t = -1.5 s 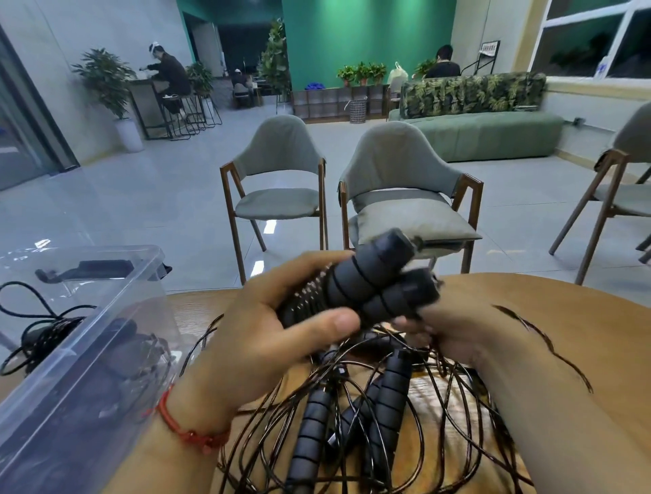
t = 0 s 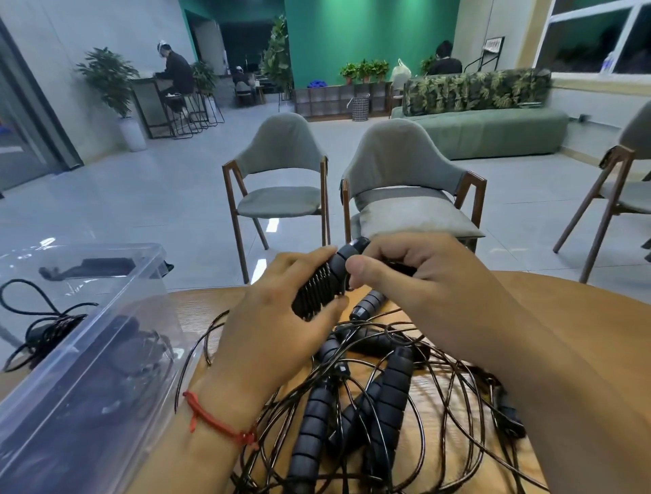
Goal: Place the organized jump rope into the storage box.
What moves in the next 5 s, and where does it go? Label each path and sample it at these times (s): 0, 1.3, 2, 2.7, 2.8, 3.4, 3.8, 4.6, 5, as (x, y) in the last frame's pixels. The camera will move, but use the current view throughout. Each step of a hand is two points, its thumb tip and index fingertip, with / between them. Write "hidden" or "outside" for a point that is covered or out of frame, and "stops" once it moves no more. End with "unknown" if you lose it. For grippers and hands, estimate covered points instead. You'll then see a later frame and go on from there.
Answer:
black jump rope with foam handles: (328, 280) (275, 261) (292, 265) (347, 324) (360, 335) (368, 337) (344, 293) (302, 274) (302, 270)
left hand: (348, 298)/(336, 247) (297, 270)/(271, 244) (311, 272)/(290, 266) (362, 335)/(359, 295) (376, 349)/(374, 299) (386, 355)/(371, 339) (349, 314)/(347, 284) (287, 253)/(299, 259) (289, 246)/(290, 252)
right hand: (353, 261)/(358, 292) (378, 269)/(370, 238) (371, 255)/(375, 283) (381, 232)/(381, 259) (379, 236)/(383, 263) (400, 226)/(405, 258) (391, 261)/(382, 279) (330, 281)/(329, 253) (336, 286)/(330, 263)

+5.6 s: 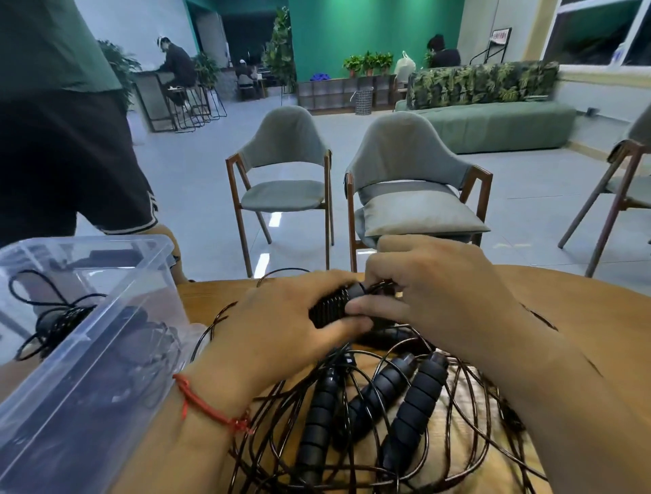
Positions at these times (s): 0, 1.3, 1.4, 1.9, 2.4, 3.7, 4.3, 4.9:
black jump rope with foam handles: (341, 304) (302, 249) (295, 244) (309, 239) (307, 244) (313, 238) (358, 242) (330, 231)
left hand: (373, 322)/(364, 276) (310, 237)/(294, 218) (304, 232)/(280, 214) (320, 259)/(299, 208) (334, 267)/(303, 212) (309, 276)/(295, 211) (342, 272)/(356, 219) (311, 251)/(305, 215)
right hand: (347, 306)/(374, 301) (345, 274)/(337, 258) (345, 264)/(330, 255) (350, 314)/(350, 240) (351, 280)/(337, 256) (324, 278)/(320, 246) (358, 249)/(356, 233) (361, 230)/(349, 214)

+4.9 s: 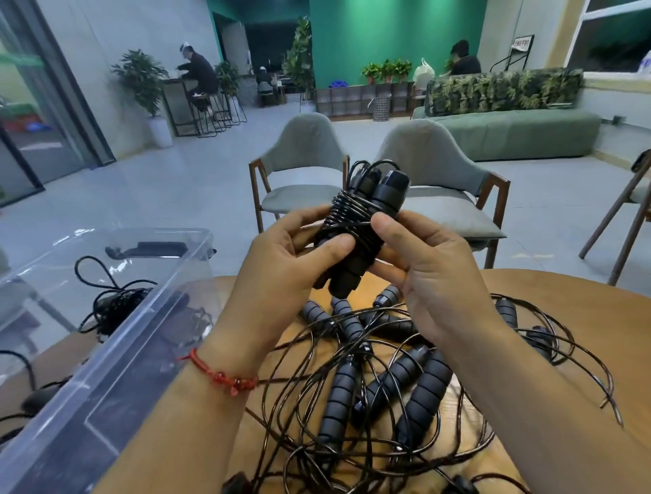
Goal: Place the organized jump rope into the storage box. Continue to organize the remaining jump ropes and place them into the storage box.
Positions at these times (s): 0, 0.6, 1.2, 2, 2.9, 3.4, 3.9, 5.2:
black jump rope with foam handles: (356, 226) (108, 215) (110, 348) (117, 342) (118, 301) stops
black jump rope with foam handles: (424, 397) (424, 397) (424, 397) (424, 397) (424, 397) (424, 397) (424, 397) (357, 225)
left hand: (339, 243)/(333, 212) outside outside outside outside/(50, 293) (243, 268)/(266, 251) (346, 313)/(352, 308) (327, 220)/(333, 225)
right hand: (384, 225)/(372, 212) (93, 197)/(98, 168) (39, 340)/(78, 322) (92, 361)/(85, 320) (111, 285)/(108, 267) (304, 257)/(297, 237) (406, 298)/(396, 287) (389, 239)/(373, 223)

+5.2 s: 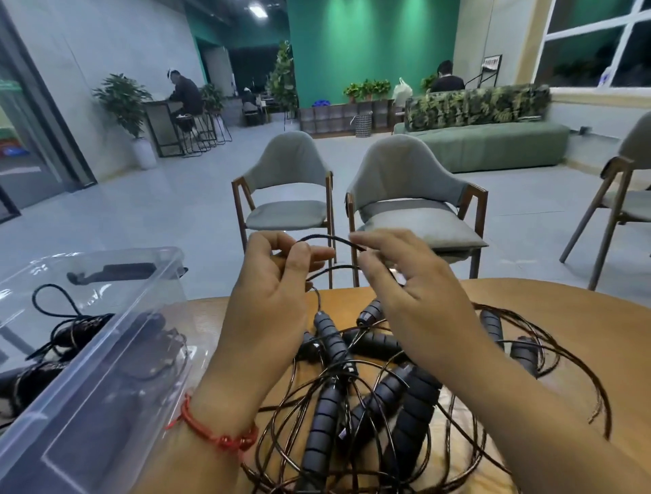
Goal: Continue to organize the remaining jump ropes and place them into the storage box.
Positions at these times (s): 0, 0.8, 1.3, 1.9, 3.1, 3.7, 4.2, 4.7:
black jump rope with foam handles: (331, 242) (346, 233) (348, 264) (285, 253) (305, 272) (248, 276) (269, 295) (388, 299)
left hand: (299, 239)/(306, 243) (361, 276)/(364, 247) (399, 316)/(391, 374) (282, 242)/(307, 258) (304, 253)/(330, 271) (233, 222)/(257, 236) (260, 225)/(285, 246) (381, 291)/(393, 308)
right hand: (364, 256)/(348, 239) (380, 245)/(357, 238) (366, 258)/(348, 242) (350, 348)/(330, 328) (342, 311)/(326, 289) (354, 326)/(353, 364) (282, 374)/(269, 382) (382, 251)/(362, 258)

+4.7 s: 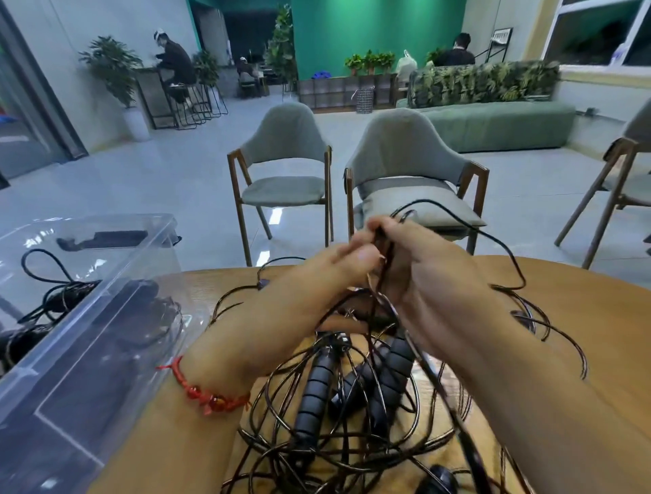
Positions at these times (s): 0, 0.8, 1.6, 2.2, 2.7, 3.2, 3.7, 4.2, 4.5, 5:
black jump rope with foam handles: (384, 270) (434, 267) (363, 255) (371, 192) (402, 27) (472, 68) (591, 121) (476, 172) (465, 176) (432, 240)
left hand: (378, 259)/(390, 277) (279, 297)/(261, 310) (356, 242)/(377, 251) (349, 90)/(371, 125) outside outside outside (267, 81)/(258, 150) outside/(292, 59) (357, 222)/(357, 259)
right hand: (381, 218)/(360, 225) (447, 186)/(430, 183) (366, 228)/(340, 228) (367, 240)/(358, 177) (450, 152)/(407, 151) outside unknown

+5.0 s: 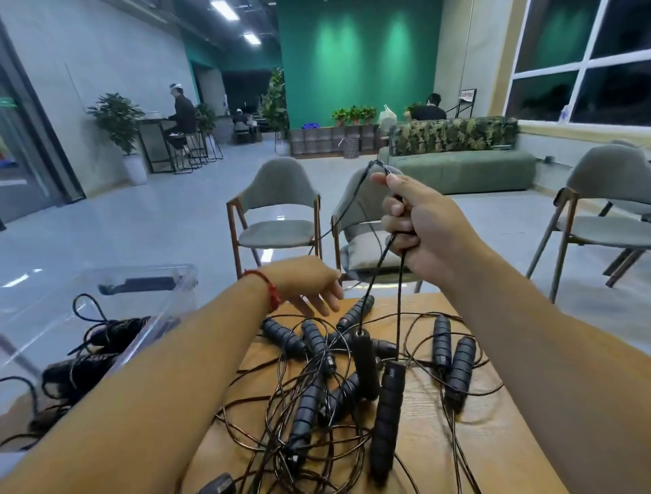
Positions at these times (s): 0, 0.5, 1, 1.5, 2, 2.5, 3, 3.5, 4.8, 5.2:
black jump rope with foam handles: (387, 285) (374, 355) (347, 315) (332, 305) (333, 295) (333, 299) (333, 301) (297, 261) (304, 282) (344, 314)
left hand: (339, 270)/(340, 298) (380, 368)/(389, 349) (357, 310)/(357, 305) (341, 287)/(336, 285) (338, 298)/(340, 279) (339, 304)/(344, 287) (340, 327)/(337, 320) (315, 274)/(315, 272) (296, 275)/(301, 275) (340, 313)/(358, 305)
right hand: (391, 182)/(377, 179) (399, 173)/(389, 170) (352, 233)/(345, 234) (341, 277)/(335, 277) (356, 263)/(353, 259) (353, 264)/(351, 260) (351, 274)/(344, 253) (326, 295)/(327, 303) (344, 289)/(351, 296) (347, 311)/(370, 303)

